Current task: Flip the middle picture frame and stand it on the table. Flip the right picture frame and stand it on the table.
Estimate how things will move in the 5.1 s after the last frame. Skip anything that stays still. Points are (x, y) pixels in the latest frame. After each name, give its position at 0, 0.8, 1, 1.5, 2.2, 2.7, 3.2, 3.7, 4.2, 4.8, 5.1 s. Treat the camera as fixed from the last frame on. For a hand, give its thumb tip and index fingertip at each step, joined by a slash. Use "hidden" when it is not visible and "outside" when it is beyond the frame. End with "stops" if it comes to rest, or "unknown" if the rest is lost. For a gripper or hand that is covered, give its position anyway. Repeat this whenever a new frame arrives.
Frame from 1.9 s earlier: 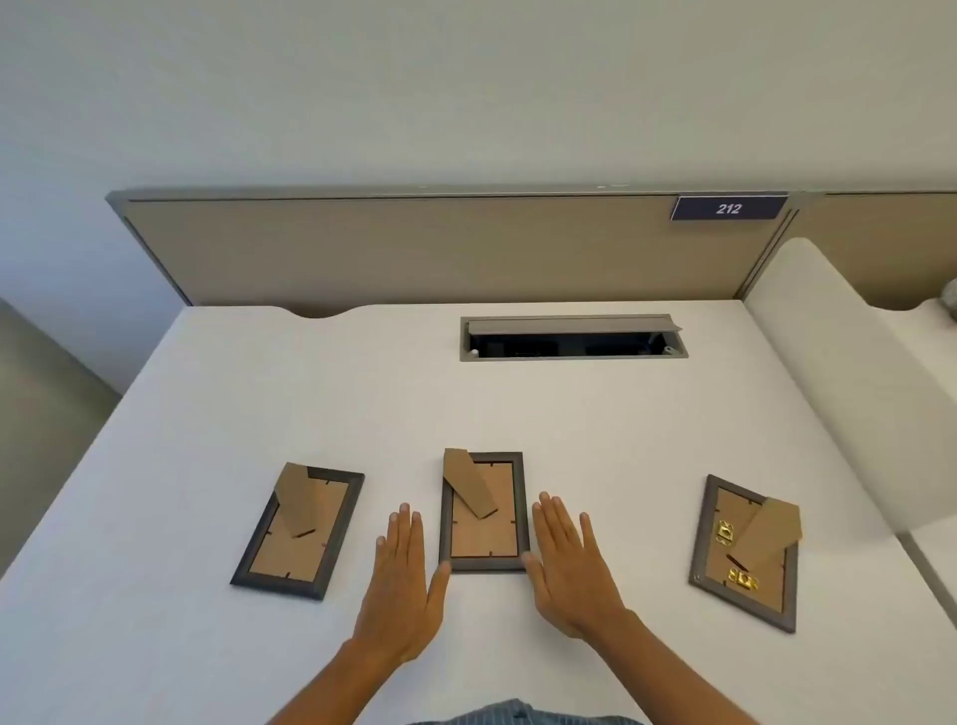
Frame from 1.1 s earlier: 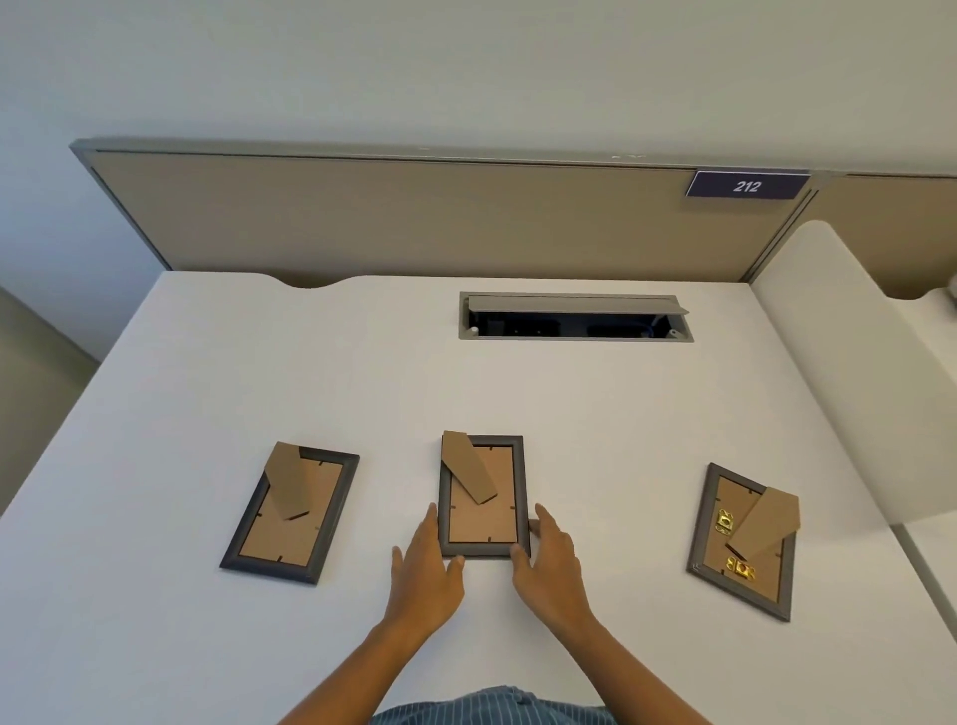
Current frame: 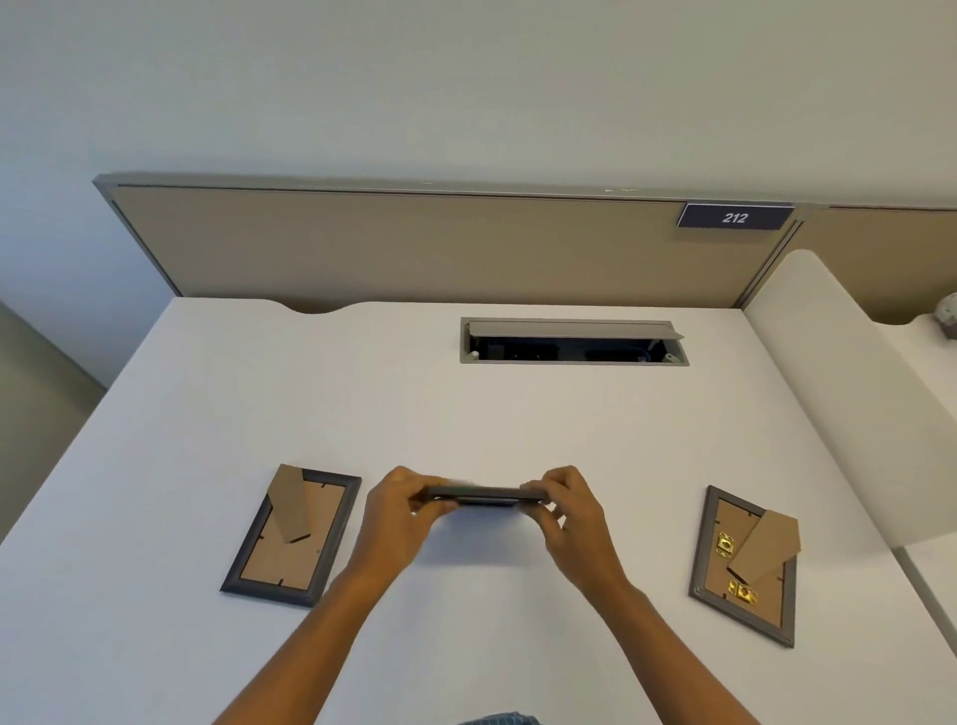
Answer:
black picture frame with birthday print: (486, 495) (511, 568) (511, 562) (526, 541) (566, 514) stops
left hand: (451, 505)/(448, 485) (455, 476)/(460, 492) (456, 472)/(463, 488) (480, 475)/(491, 469) (535, 456)/(546, 446) (539, 452)/(545, 439) (536, 456)/(544, 445) (517, 461)/(489, 442) (622, 581)/(618, 526) (711, 610)/(693, 561) (736, 619)/(695, 559)
right hand: (529, 506)/(522, 492) (557, 474)/(539, 497) (565, 476)/(529, 498) (602, 469)/(545, 483) (636, 470)/(583, 477) (631, 475)/(583, 481) (627, 476)/(577, 488) (634, 494)/(594, 506) (635, 555)/(643, 523) (742, 607)/(760, 579) (760, 624)/(779, 597)

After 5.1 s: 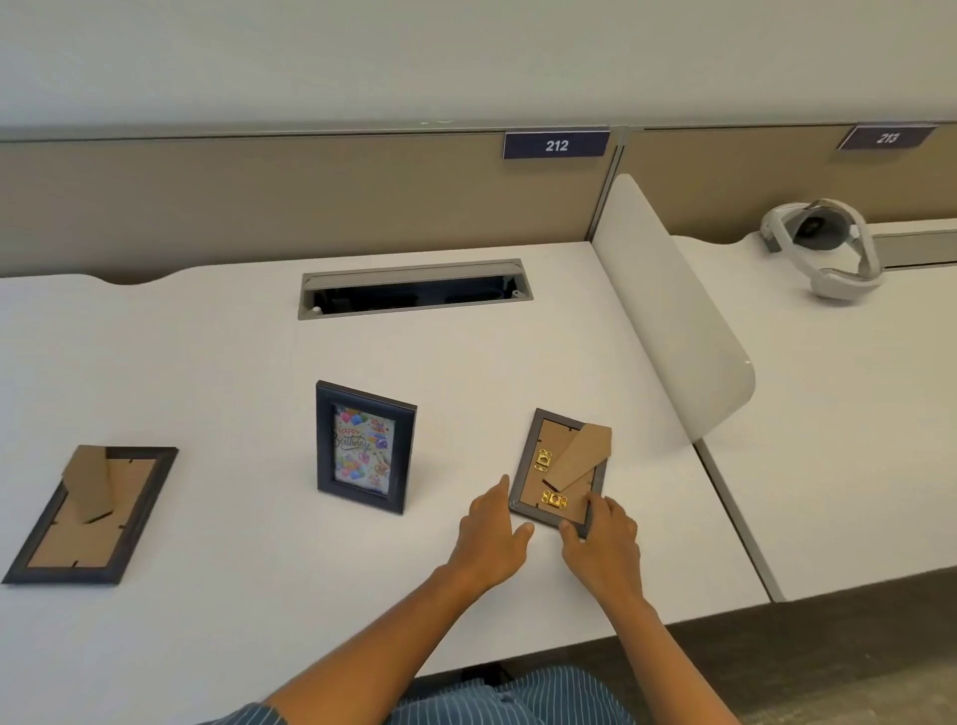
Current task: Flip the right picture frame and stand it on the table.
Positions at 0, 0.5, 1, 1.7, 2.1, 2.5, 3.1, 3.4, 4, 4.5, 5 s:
black picture frame with flower print: (561, 471) (560, 470) (556, 460) (518, 494) (509, 498) (516, 483) (537, 478) (544, 467) (557, 449) stops
left hand: (534, 522)/(507, 475) (541, 530)/(515, 474) (514, 493)/(516, 461) (501, 398)/(500, 415) (486, 403)/(486, 415) (484, 398)/(488, 404) (517, 403)/(520, 403) (526, 402)/(529, 398) (543, 390)/(545, 380) (546, 381)/(549, 372) (545, 387)/(546, 382)
right hand: (563, 523)/(587, 497) (578, 500)/(589, 482) (573, 509)/(586, 477) (574, 421)/(564, 437) (563, 426)/(544, 447) (557, 441)/(528, 463) (640, 420)/(561, 442) (635, 405)/(568, 430) (609, 393)/(577, 418) (606, 386)/(577, 416) (616, 382)/(583, 431)

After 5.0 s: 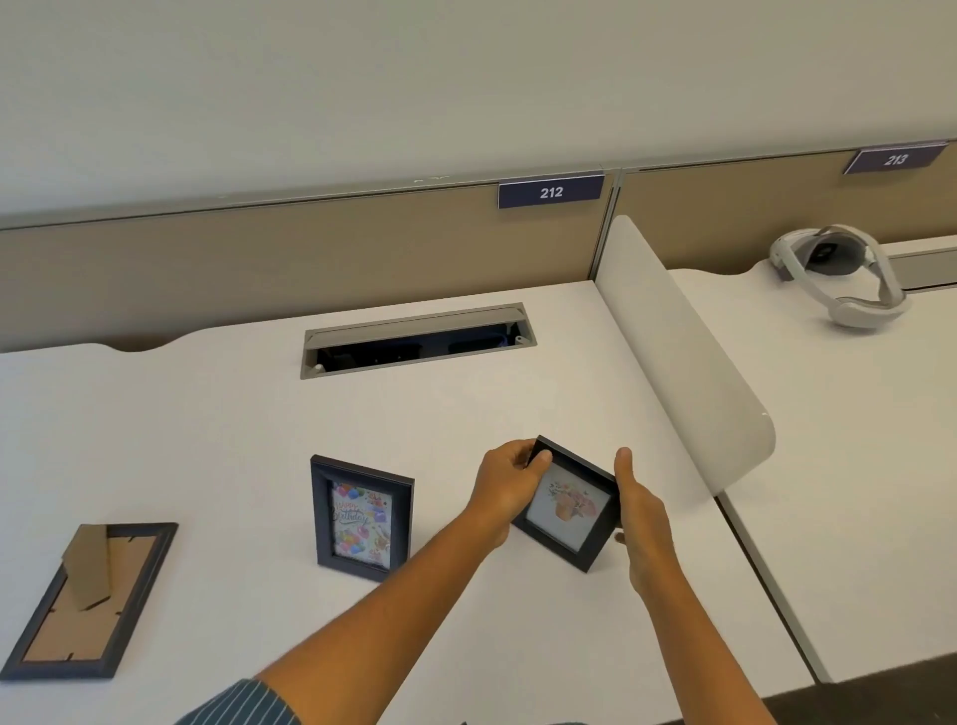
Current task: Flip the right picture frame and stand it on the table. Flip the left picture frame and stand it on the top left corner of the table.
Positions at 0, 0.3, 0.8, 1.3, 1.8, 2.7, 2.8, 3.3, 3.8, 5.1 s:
brown picture frame with donut print: (90, 599) (90, 599) (90, 599) (90, 599) (90, 599) (93, 597) (93, 597) (64, 582) (29, 634) (41, 597)
left hand: (547, 453)/(548, 446) (571, 448)/(518, 392) (419, 374)/(375, 316) (161, 439)/(108, 394) outside (16, 662)/(15, 632) (17, 665)/(21, 630) (7, 626)/outside outside outside
right hand: (623, 447)/(592, 496) (636, 443)/(656, 447) (495, 394)/(531, 345) (264, 420)/(299, 361) (92, 536)/(128, 477) (81, 675)/(130, 598) (94, 667)/(131, 589) (75, 631)/(96, 572) (44, 525)/(78, 553) (72, 504)/(59, 555)

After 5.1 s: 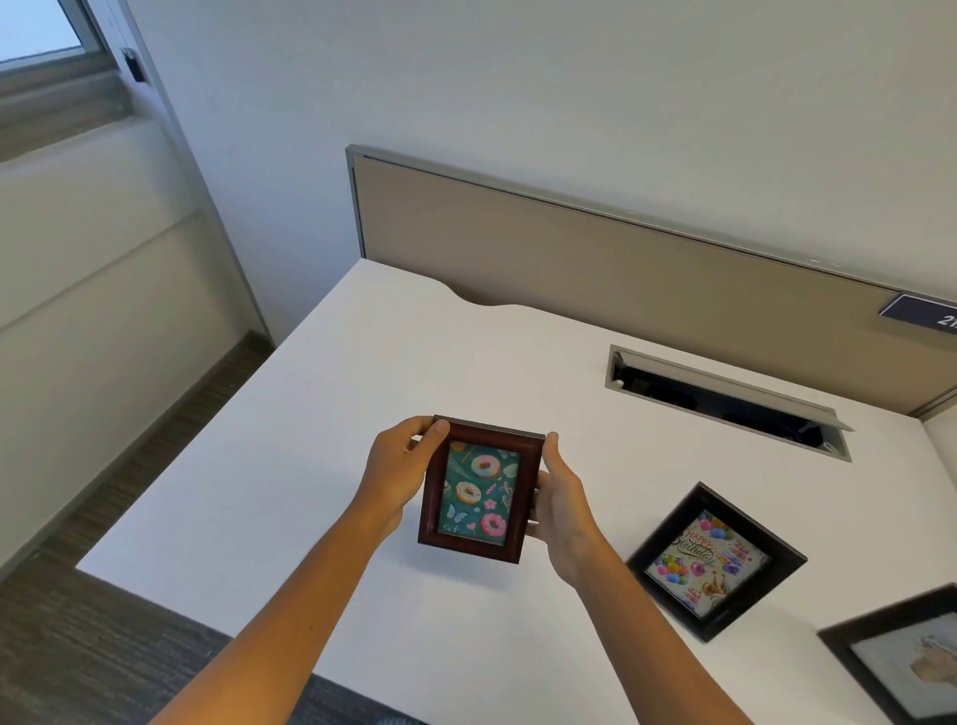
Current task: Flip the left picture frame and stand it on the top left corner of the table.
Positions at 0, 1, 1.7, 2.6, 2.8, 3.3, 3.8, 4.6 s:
brown picture frame with donut print: (480, 490) (478, 461) (475, 464) (484, 470) (495, 465) (460, 382) (398, 294) (376, 264)
left hand: (439, 419)/(448, 423) (448, 408)/(452, 409) (440, 413)/(444, 419) (437, 441)/(446, 448) (445, 439)/(454, 446) (419, 360)/(427, 370) (364, 272)/(370, 282) (344, 242)/(349, 252)
right hand: (552, 436)/(497, 464) (536, 417)/(495, 444) (534, 412)/(491, 453) (540, 414)/(502, 444) (546, 405)/(507, 437) (511, 327)/(477, 363) (438, 243)/(414, 283) (404, 217)/(388, 252)

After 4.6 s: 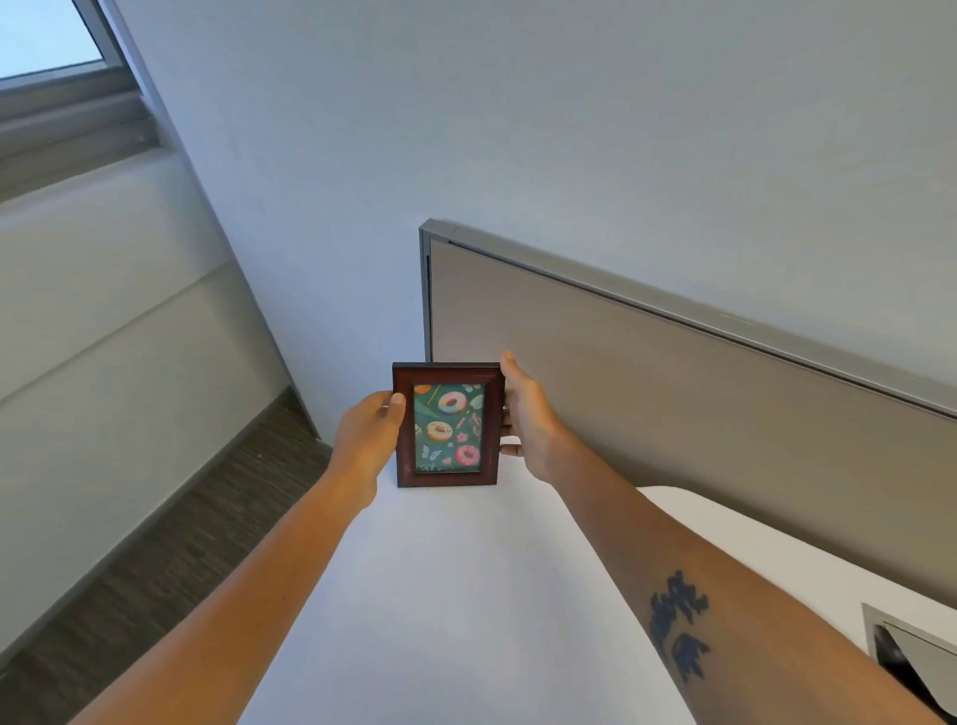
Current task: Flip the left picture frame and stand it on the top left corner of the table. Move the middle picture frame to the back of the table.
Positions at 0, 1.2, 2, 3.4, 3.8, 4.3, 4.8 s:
black picture frame with birthday print: outside outside outside outside outside outside (888, 650)
left hand: (397, 390)/(405, 402) outside unknown
right hand: (503, 354)/(468, 400) outside unknown

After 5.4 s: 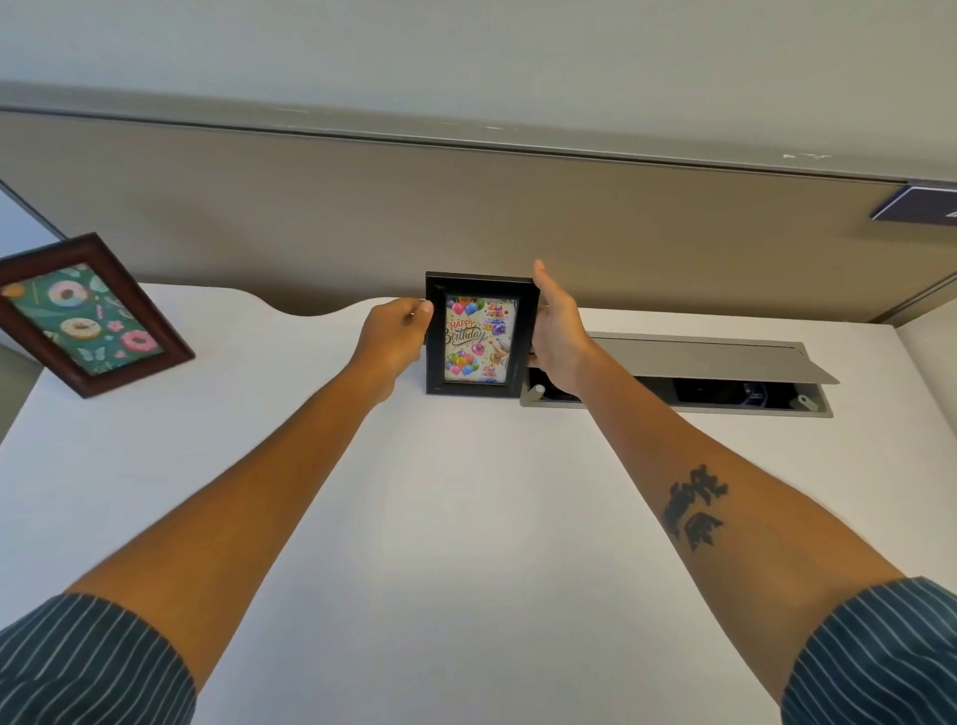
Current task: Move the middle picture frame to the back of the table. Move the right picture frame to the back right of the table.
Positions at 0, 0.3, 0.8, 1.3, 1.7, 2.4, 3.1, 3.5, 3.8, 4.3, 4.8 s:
left hand: (425, 302)/(426, 312) (427, 304)/(422, 309) (436, 374)/(403, 348) (462, 515)/(411, 437) (517, 631)/(470, 528) (719, 707)/(673, 592) outside outside outside/(952, 723) outside/(953, 550) outside/(939, 393)
right hand: (533, 266)/(495, 297) (537, 264)/(499, 299) (538, 327)/(557, 321) (583, 488)/(618, 429) (660, 608)/(702, 542) outside outside outside outside outside outside

